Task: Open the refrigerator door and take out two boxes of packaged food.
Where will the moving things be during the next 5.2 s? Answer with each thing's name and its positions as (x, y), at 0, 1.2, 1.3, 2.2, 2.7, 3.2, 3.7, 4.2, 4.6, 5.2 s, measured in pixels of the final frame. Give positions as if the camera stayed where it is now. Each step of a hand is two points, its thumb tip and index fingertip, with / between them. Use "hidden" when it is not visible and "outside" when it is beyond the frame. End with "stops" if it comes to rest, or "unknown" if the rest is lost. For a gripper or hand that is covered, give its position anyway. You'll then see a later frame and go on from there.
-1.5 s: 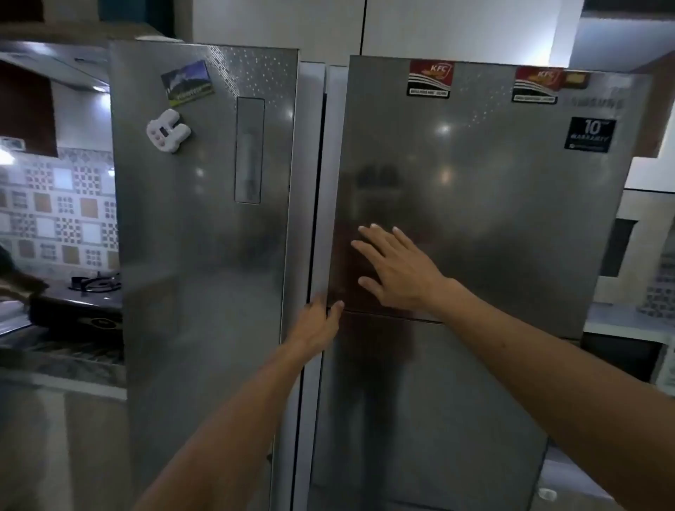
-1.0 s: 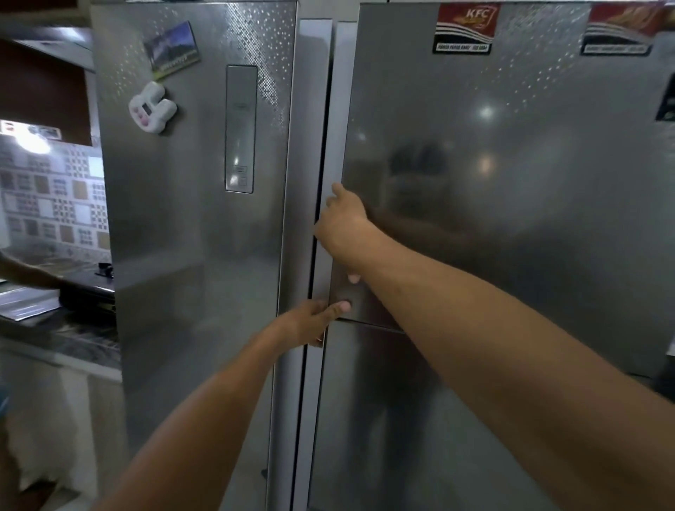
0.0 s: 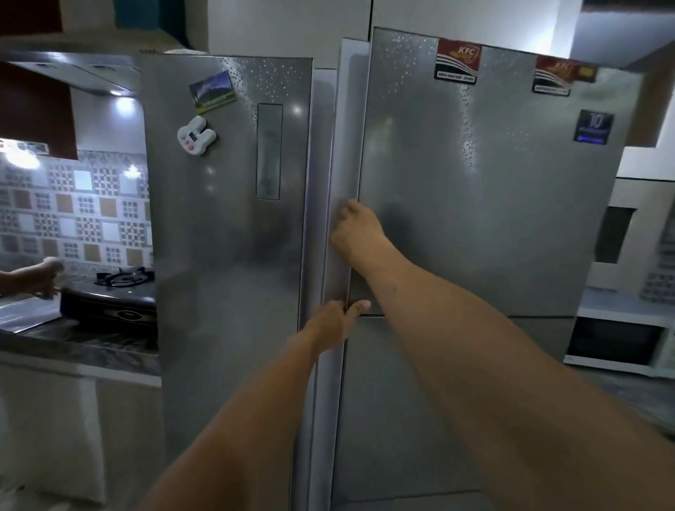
stainless steel refrigerator door: (469, 300) (552, 400) (575, 411) (632, 465) (651, 455) stops
clear plastic sandwich box: hidden hidden (404, 304) (404, 304) (404, 304) (404, 304) (404, 304) (408, 306) (401, 311) (394, 316)
clear plastic sandwich box: hidden hidden hidden (427, 306) (427, 306) (427, 306) (427, 306) (427, 303) (428, 306) (437, 318)
left hand: (364, 303)/(350, 327) outside outside outside (419, 433)/(459, 407) (366, 337)/(367, 299) (397, 307)/(389, 286) (413, 293)/(407, 288) (415, 302)/(388, 292) (408, 311)/(386, 303)
right hand: (352, 252)/(346, 238) outside outside outside outside (431, 284)/(437, 278) (431, 299)/(447, 299) (418, 303)/(440, 299) (420, 310)/(434, 302) (426, 322)/(447, 315)

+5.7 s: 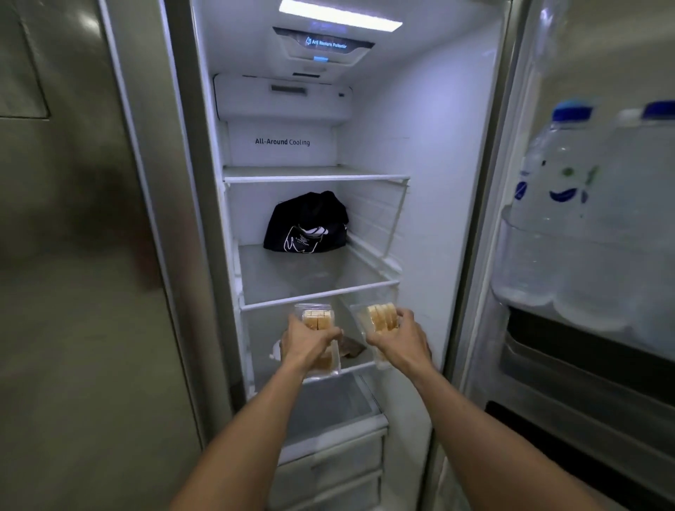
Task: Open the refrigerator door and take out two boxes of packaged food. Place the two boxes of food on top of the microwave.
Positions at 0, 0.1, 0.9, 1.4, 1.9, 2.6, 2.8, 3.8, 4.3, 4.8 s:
clear plastic sandwich box: (319, 337) (313, 354) outside outside outside outside outside (641, 308) (572, 252) (531, 225)
clear plastic sandwich box: (381, 327) (382, 342) outside outside outside outside outside outside (600, 256) (544, 225)
left hand: (343, 333)/(311, 321) (342, 346)/(303, 333) outside outside outside outside outside (668, 309)/(610, 293) (587, 252)/(557, 244) (537, 222)/(521, 219)
right hand: (363, 335)/(389, 313) (362, 352)/(390, 329) outside outside outside outside outside outside (602, 259)/(604, 252) (545, 225)/(546, 221)

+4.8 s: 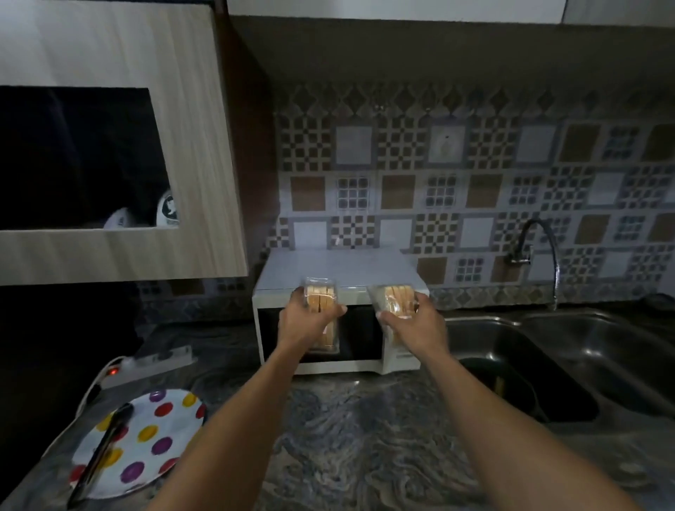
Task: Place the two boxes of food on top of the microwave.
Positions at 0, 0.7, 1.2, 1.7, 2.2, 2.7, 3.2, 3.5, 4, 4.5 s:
clear plastic sandwich box: (322, 314) (325, 260) stops
clear plastic sandwich box: (395, 307) (375, 258) (365, 260) stops
left hand: (343, 306)/(319, 293) (342, 248)/(324, 250) (343, 248)/(328, 256) (322, 249)/(293, 255) (213, 335)/(177, 335) unknown
right hand: (377, 311)/(406, 296) (360, 256)/(382, 252) (350, 257)/(373, 254) (358, 246)/(377, 239) (248, 311)/(251, 302) outside unknown

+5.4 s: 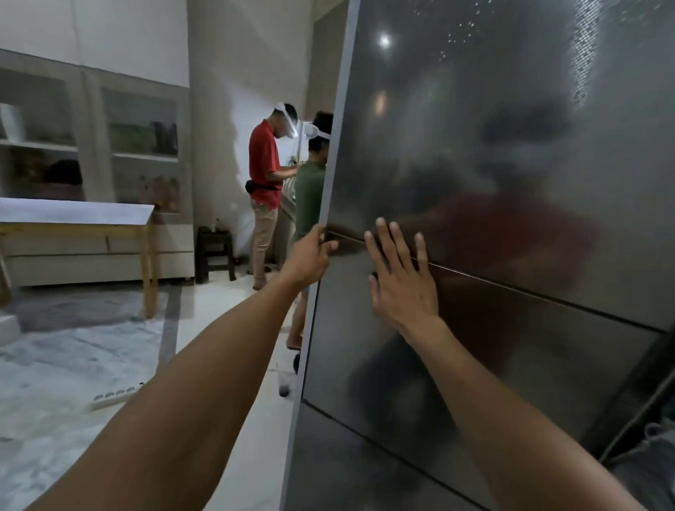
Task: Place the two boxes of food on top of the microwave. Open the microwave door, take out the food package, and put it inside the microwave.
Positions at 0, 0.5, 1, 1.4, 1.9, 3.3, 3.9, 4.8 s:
stainless steel refrigerator door: (475, 284) (490, 270) (484, 263) (483, 268) (470, 270) hidden hidden hidden
left hand: (335, 242)/(334, 232) (376, 228)/(376, 228) (407, 236)/(398, 208) (405, 245)/(406, 221) (416, 312)/(438, 290) outside outside unknown
right hand: (373, 276)/(375, 230) (397, 253)/(403, 216) (416, 246)/(423, 216) (419, 248)/(426, 218) (453, 307)/(466, 277) outside outside unknown

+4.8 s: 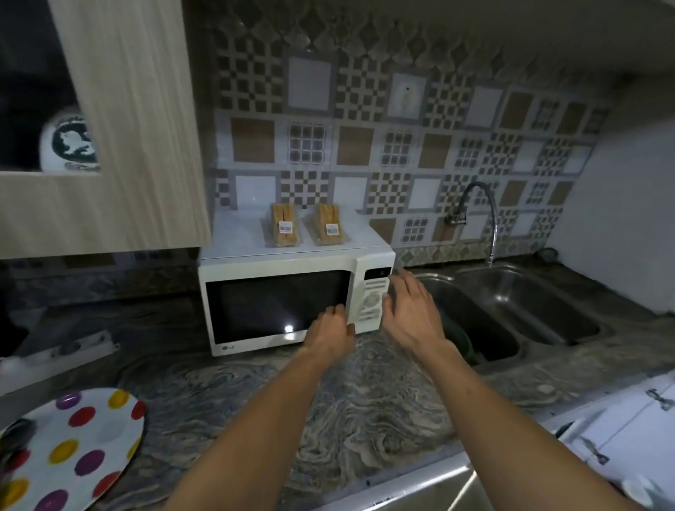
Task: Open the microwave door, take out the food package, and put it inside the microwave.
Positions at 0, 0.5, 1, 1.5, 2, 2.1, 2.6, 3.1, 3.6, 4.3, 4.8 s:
white microwave door with dark window: (280, 306) (280, 306) (280, 306) (280, 305) (291, 304) (293, 306) (300, 335) (275, 380) (202, 408) (192, 383) (192, 383)
left hand: (353, 323)/(341, 309) (370, 287)/(359, 288) (358, 284)/(354, 294) (359, 284)/(354, 297) (317, 294)/(310, 266) (300, 294)/(297, 257) (288, 288)/(277, 275) (254, 302)/(235, 313) (200, 319)/(189, 325) (259, 280)/(246, 271) (296, 228)/(270, 198)
right hand: (387, 296)/(391, 275) (351, 260)/(356, 241) (346, 261)/(356, 238) (347, 265)/(356, 238) (350, 270)/(355, 244) (352, 274)/(356, 246) (358, 316)/(345, 283) (318, 376)/(287, 344) (209, 418)/(171, 393) (313, 277)/(307, 274) (329, 218)/(342, 200)

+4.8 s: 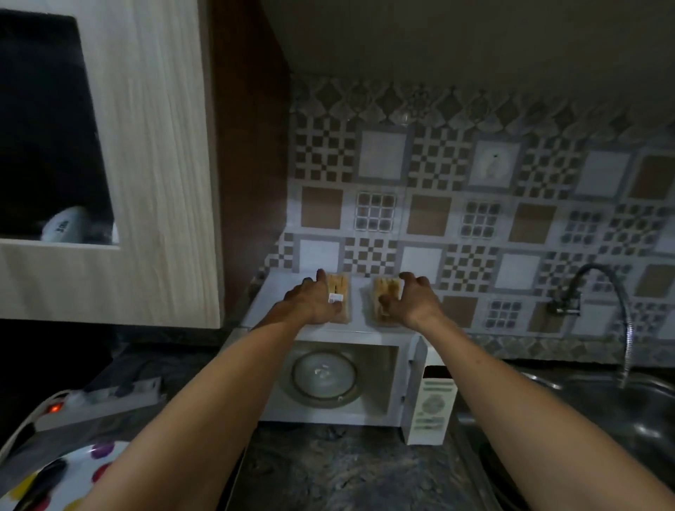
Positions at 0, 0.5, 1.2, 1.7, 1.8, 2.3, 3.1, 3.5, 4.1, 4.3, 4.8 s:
clear plastic sandwich box: (336, 296) (340, 297) (334, 325) (320, 442) (314, 466) (313, 498) (310, 501) (309, 501) outside outside outside
clear plastic sandwich box: (386, 298) (380, 296) (390, 329) (380, 454) (375, 477) (380, 493) outside stops
left hand: (342, 303)/(321, 267) (357, 294)/(326, 266) (352, 330)/(323, 295) (334, 466)/(303, 411) (331, 487)/(299, 435) outside/(301, 463) outside outside outside outside outside/(290, 490)
right hand: (382, 296)/(402, 275) (364, 295)/(394, 271) (374, 332)/(403, 303) (365, 466)/(396, 422) (362, 487)/(392, 440) (358, 505)/(386, 462) outside outside outside (326, 478)/(316, 485) (304, 469)/(315, 438)

